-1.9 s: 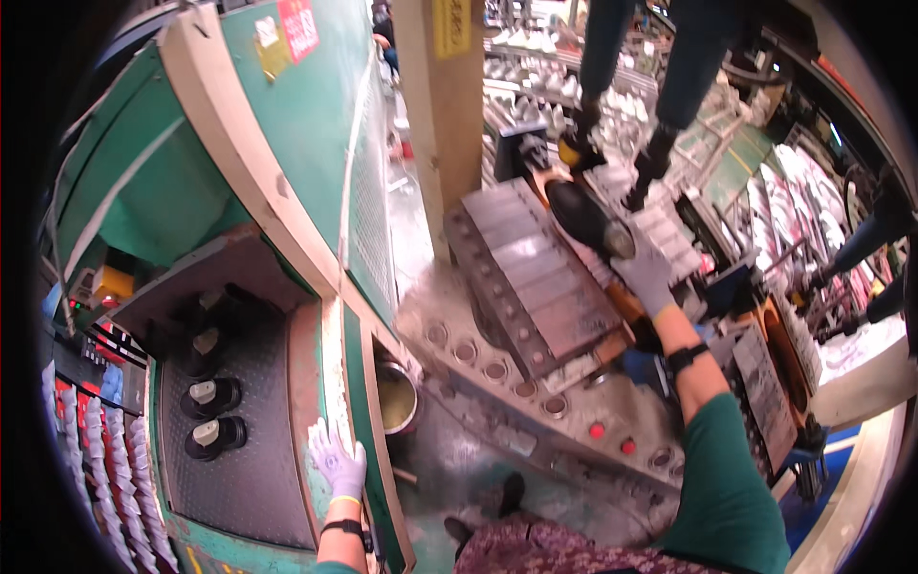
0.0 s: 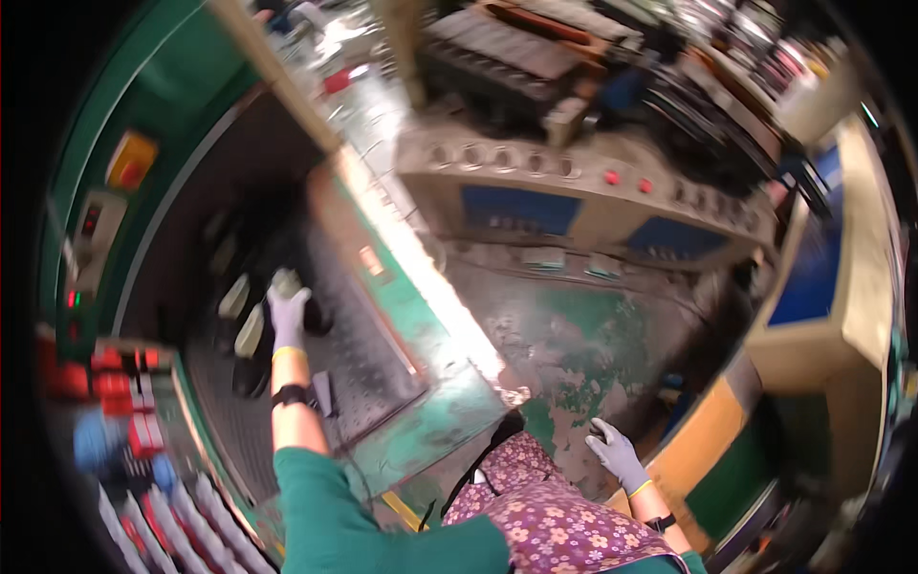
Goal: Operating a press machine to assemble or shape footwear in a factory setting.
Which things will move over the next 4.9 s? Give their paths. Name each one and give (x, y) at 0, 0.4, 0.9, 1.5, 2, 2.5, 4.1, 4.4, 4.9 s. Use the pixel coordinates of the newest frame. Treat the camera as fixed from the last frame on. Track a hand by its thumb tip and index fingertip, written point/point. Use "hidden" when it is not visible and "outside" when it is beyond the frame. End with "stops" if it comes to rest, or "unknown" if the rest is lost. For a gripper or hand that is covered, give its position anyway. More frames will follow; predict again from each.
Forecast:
left hand: (301, 291)/(274, 277) (493, 342)/(499, 336) outside (635, 549)/(644, 539) (629, 552)/(642, 542) (624, 548)/(642, 538) (597, 495)/(598, 491) (667, 541)/(685, 529) (666, 534)/(667, 528)
right hand: (587, 442)/(596, 420) (611, 467)/(629, 436) outside/(661, 571) unknown

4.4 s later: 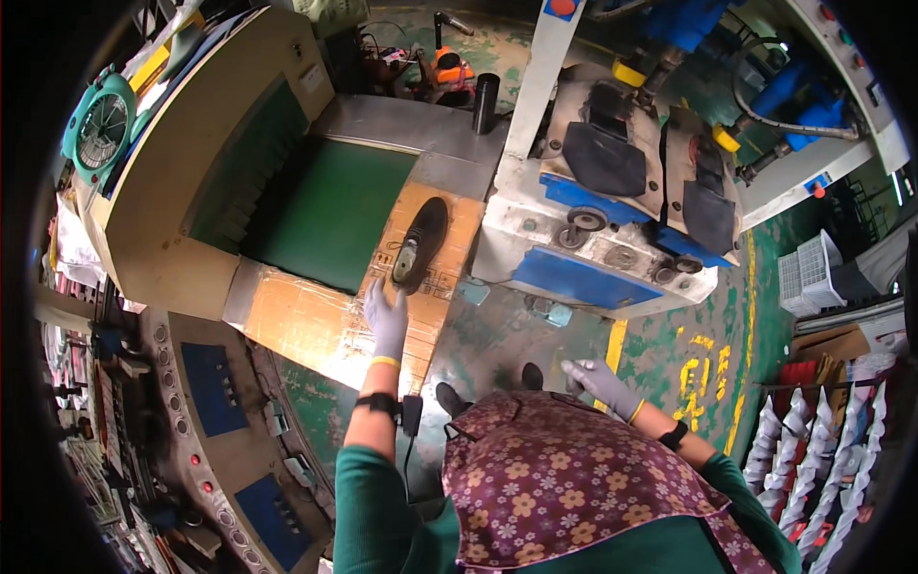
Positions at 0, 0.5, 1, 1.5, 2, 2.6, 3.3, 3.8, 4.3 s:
black lace-up shoe on a last: (419, 245) (412, 253) (659, 292) (736, 242) (740, 233) (730, 196) (731, 192) (732, 193) (728, 182)
left hand: (402, 292)/(380, 278) (406, 282)/(407, 275) (614, 349)/(612, 329) (721, 289)/(706, 258) (722, 265)/(706, 227) (725, 210)/(709, 186) (716, 223)/(709, 183) (718, 221)/(708, 181) (703, 190)/(698, 158)
right hand: (565, 367)/(569, 383) (540, 386)/(542, 378) (667, 305)/(663, 282) (724, 274)/(733, 244) (740, 233)/(734, 232) (732, 181)/(729, 177) (726, 166)/(722, 164) (726, 165)/(723, 163) (738, 161)/(734, 156)

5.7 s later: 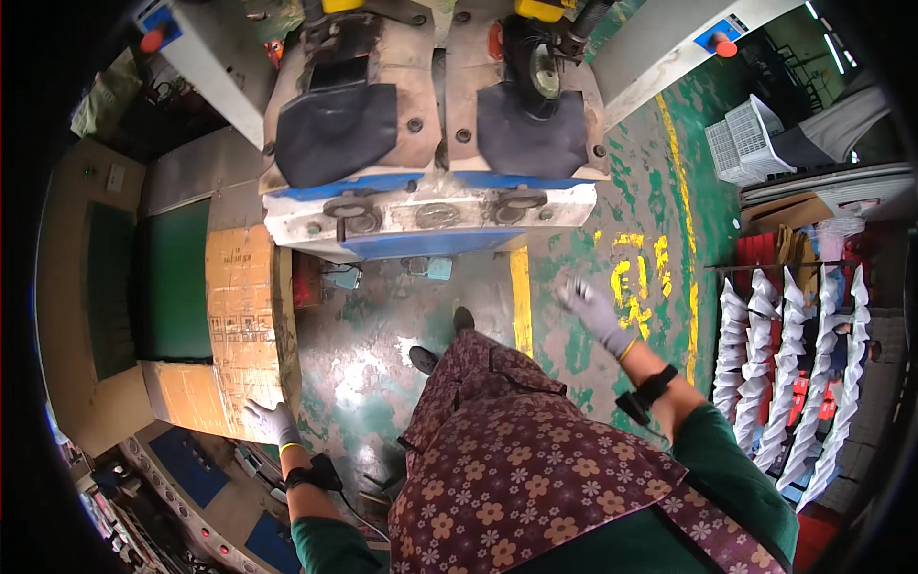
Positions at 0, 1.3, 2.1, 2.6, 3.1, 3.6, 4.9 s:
left hand: (274, 405)/(246, 399) (326, 436)/(316, 439) (250, 432)/(239, 422) (176, 337)/(177, 331) (130, 312)/(126, 311) (132, 325)/(126, 323) (198, 353)/(201, 314)
right hand: (560, 294)/(569, 300) (521, 321)/(533, 329) (418, 341)/(427, 351) (243, 309)/(241, 282) (243, 312)/(240, 280) unknown

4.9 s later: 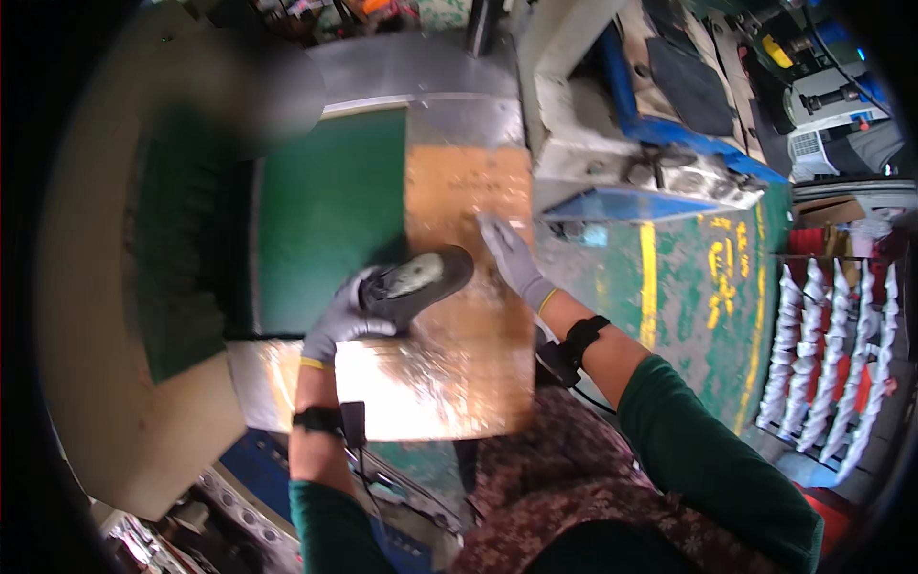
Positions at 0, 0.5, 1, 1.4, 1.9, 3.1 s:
black lace-up shoe on a last: (413, 284) (451, 289) (526, 358) (751, 217) (729, 60) (701, 38)
left hand: (395, 331)/(389, 270) (486, 305)/(454, 274) (493, 331)/(482, 324) (729, 207)/(716, 193) (691, 17)/(692, 17) (675, 14)/(654, 7)
right hand: (472, 249)/(475, 221) (478, 319)/(484, 279) (544, 386)/(547, 346) (707, 291)/(730, 235) (706, 89)/(724, 78) (673, 77)/(695, 55)

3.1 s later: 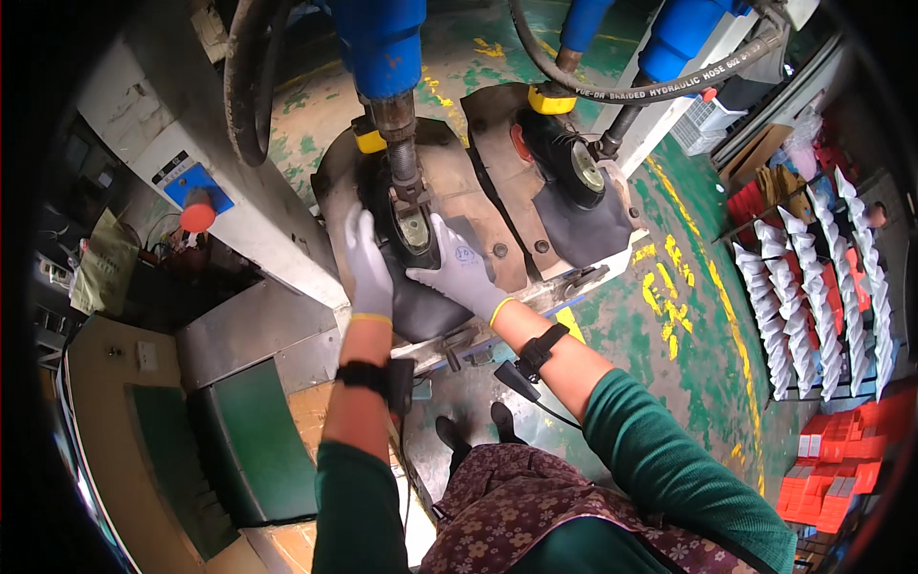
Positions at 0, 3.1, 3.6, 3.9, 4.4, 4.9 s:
black lace-up shoe on a last: (569, 162) (573, 164) (578, 177) (614, 251) (513, 561) outside
black lace-up shoe on a last: (406, 222) (350, 206) stops
left hand: (375, 212)/(370, 201) (436, 513)/(428, 512) (469, 479)/(457, 472) (517, 430)/(497, 411) outside/(515, 555) outside
right hand: (410, 274)/(437, 215) (582, 214)/(610, 187) (583, 205)/(587, 186) (649, 261)/(630, 255) (544, 521)/(516, 512) outside

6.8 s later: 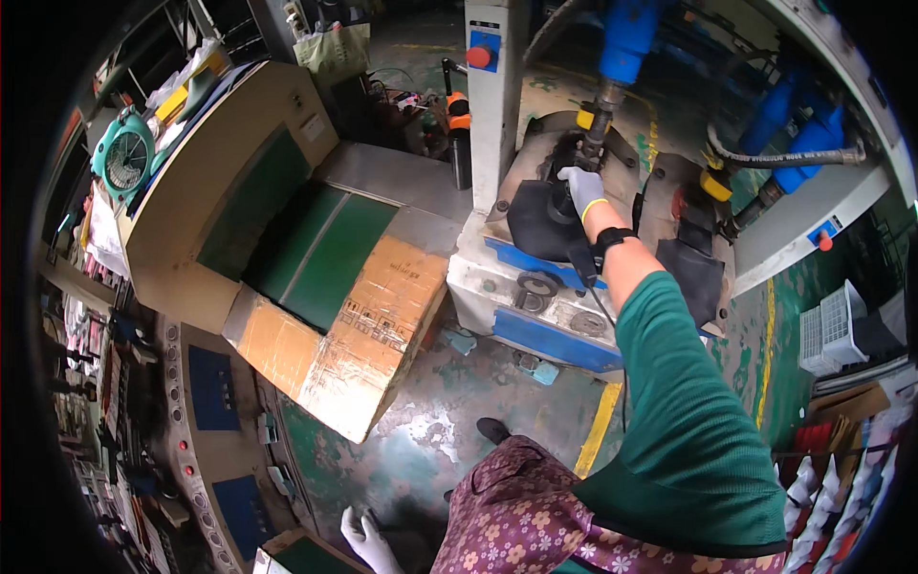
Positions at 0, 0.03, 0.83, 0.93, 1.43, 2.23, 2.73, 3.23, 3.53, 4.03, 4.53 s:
black lace-up shoe on a last: (571, 175) (558, 176) outside outside outside outside outside outside stops
left hand: (360, 521)/(348, 513) (364, 521)/(354, 515) outside outside outside outside outside outside outside outside outside
right hand: (546, 175)/(553, 182) (550, 173)/(554, 180) outside outside outside outside outside outside outside outside outside

